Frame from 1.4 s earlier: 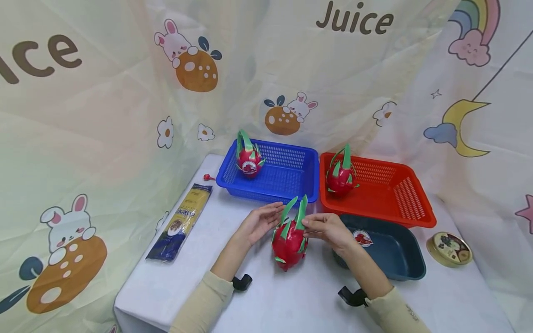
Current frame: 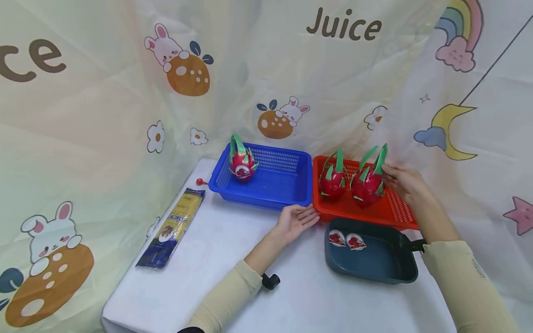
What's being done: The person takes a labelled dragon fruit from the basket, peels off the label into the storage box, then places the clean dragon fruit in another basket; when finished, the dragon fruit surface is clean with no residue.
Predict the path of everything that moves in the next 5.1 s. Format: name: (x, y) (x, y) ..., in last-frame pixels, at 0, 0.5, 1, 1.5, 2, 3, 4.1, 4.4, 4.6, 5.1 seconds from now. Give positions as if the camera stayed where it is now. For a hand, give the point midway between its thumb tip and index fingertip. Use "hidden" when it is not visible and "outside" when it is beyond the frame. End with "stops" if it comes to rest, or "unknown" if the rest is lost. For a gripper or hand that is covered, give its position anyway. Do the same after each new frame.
left hand: (311, 207) (311, 206) (310, 207) (308, 207) (284, 209) (241, 202) (236, 200) stops
right hand: (383, 165) (382, 166) (376, 168) (370, 167) (365, 157) (279, 149) (247, 143) (246, 143) (247, 146) (265, 154)

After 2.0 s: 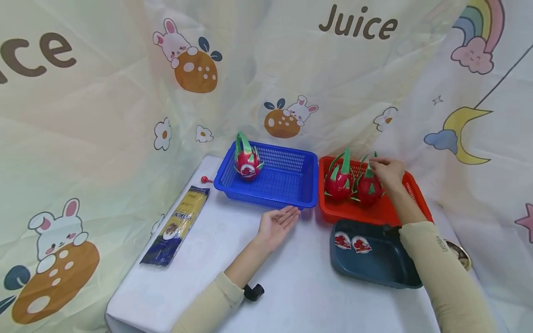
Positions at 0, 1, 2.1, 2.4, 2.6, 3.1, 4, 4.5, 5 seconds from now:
red dragon fruit with green leaves: (247, 162) (247, 162) (247, 161) (247, 161) (248, 162) (257, 167) (271, 170) (291, 203) (293, 228)
round red and white label: (247, 170) (247, 170) (247, 170) (247, 171) (250, 172) (251, 176) (265, 183) (287, 219) (290, 245)
left hand: (290, 210) (247, 202) (242, 199) stops
right hand: (374, 159) (286, 149) (253, 142) (252, 142) (253, 145) (271, 153) (288, 150) (308, 179) (309, 206)

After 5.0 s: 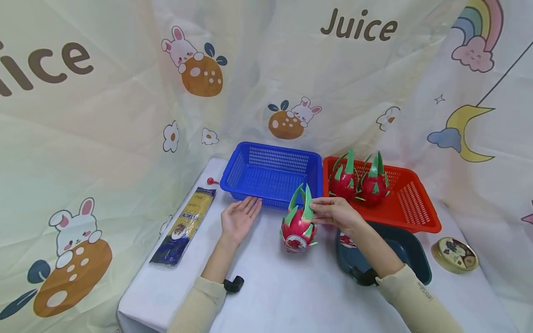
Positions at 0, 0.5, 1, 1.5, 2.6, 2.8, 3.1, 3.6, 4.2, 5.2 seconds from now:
red dragon fruit with green leaves: (298, 227) (296, 237) (292, 236) (295, 237) (297, 236) (297, 236) (297, 236) (294, 243) stops
round red and white label: (296, 243) (295, 250) (288, 250) (295, 252) (302, 247) (302, 247) (301, 248) (299, 255) (302, 257) (351, 249)
left hand: (247, 199) (248, 199) (281, 220) (287, 227) (292, 222) (291, 223) (290, 223) stops
right hand: (313, 205) (310, 212) (306, 211) (319, 223) (313, 242) (312, 243) (311, 244) (310, 250) (311, 251) (362, 241)

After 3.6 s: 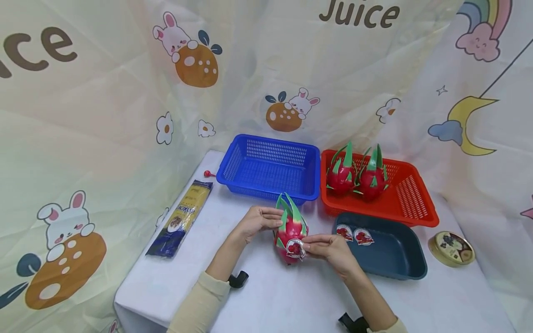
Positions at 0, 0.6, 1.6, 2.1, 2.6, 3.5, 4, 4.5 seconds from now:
round red and white label: (295, 249) (298, 251) (347, 243) (359, 248) (354, 255) stops
right hand: (306, 244) (308, 245) (358, 236) (368, 242) (371, 247) (369, 235) (325, 214) (303, 211)

